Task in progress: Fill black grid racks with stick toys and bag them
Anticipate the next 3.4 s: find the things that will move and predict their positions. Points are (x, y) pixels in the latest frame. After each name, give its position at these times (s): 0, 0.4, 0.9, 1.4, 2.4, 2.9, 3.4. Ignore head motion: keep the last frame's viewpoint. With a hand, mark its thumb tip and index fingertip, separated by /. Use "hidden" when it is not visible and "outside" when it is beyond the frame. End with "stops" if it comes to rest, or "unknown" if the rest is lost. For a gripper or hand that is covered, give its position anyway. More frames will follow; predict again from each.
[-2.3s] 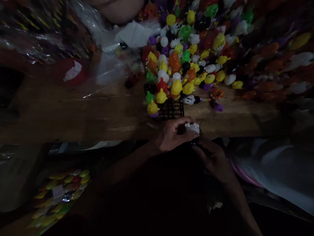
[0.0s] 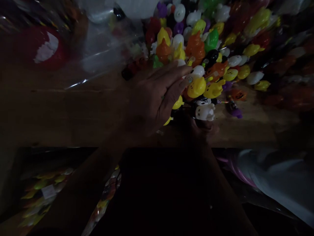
white cat-head stick toy: (205, 112) (201, 103) (195, 104) stops
white ghost-head stick toy: (203, 102) (203, 102) (203, 102) (223, 97) (208, 110) (204, 112) (202, 102)
left hand: (186, 80)/(198, 69) (191, 75)/(196, 65) (190, 105)/(209, 81) (191, 107)/(195, 100) (201, 115)/(222, 87) (223, 98)/(235, 76) (186, 141)/(195, 131)
right hand: (186, 115)/(184, 115) (185, 111)/(186, 115) (220, 112)/(220, 99) (226, 112)/(221, 111) (199, 116)/(196, 117) (199, 118)/(194, 115) (296, 105)/(308, 89)

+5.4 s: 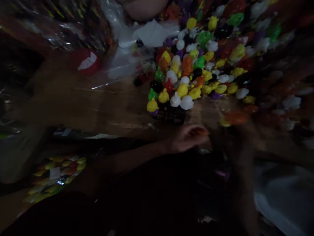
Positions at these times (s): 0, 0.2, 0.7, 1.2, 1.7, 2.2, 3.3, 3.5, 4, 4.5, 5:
orange pumpkin stick toy with yellow collar: (235, 118) (191, 124) (213, 121) (223, 125) (187, 133) (169, 109) (165, 104) stops
left hand: (207, 136)/(207, 132) (174, 134)/(173, 133) (191, 129)/(193, 123) (208, 132)/(210, 117) (190, 149)/(193, 125) (155, 132)/(162, 124) (174, 135)/(178, 127) (174, 135)/(177, 126) (172, 141)/(176, 127) (180, 139)/(180, 123) (183, 139)/(185, 132)
right hand: (213, 127)/(211, 126) (193, 134)/(191, 133) (206, 135)/(199, 137) (211, 144)/(204, 148) (180, 146)/(181, 147) (162, 117)/(162, 119) (229, 99)/(223, 98) (222, 98)/(217, 99) (242, 84)/(234, 84) (242, 74)/(242, 67) (199, 128)/(194, 130)

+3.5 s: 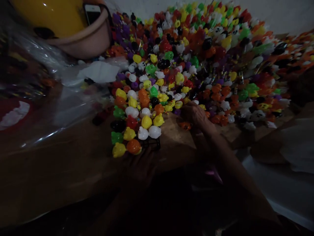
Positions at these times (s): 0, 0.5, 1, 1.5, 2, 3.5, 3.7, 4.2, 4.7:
yellow animal-head stick toy: hidden hidden hidden (178, 166) (156, 143) hidden (147, 143) stops
left hand: (153, 163)/(153, 154) (153, 170)/(152, 156) (161, 164)/(155, 148) (161, 169)/(161, 159) (157, 165)/(160, 171) (152, 148)/(154, 137) (168, 172)/(176, 163) (157, 159)/(161, 150) (153, 165)/(162, 157)
right hand: (182, 112)/(180, 113) (191, 99)/(186, 99) (187, 93)/(186, 87) (170, 155)/(168, 154) (157, 165)/(157, 161) (154, 148)/(149, 141) (192, 124)/(188, 121) (197, 90)/(192, 90) (172, 139)/(177, 139)

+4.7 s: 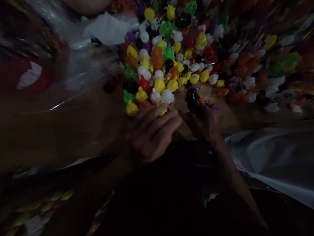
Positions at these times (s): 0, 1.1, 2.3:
black-head stick toy: (192, 98) (181, 111) hidden
left hand: (170, 127)/(181, 120) (158, 108)/(165, 98) (182, 118)/(179, 97)
right hand: (186, 112)/(190, 114) (169, 117)/(168, 118) (166, 121)/(165, 116)

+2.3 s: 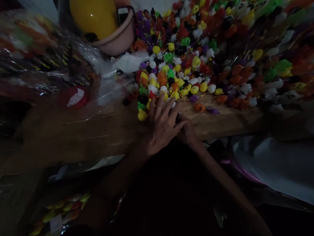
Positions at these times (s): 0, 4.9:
left hand: (184, 119)/(180, 102) outside
right hand: (172, 125)/(171, 121) (77, 29)/(94, 43)

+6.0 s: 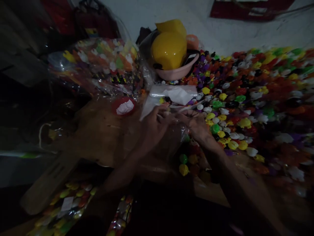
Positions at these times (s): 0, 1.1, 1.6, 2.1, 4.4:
clear plastic bag: (171, 130) (177, 131) (215, 131) (183, 115) (210, 105)
left hand: (171, 114)/(166, 110) (157, 107)/(151, 102) (172, 110)/(171, 109) (164, 105)/(163, 103) unknown

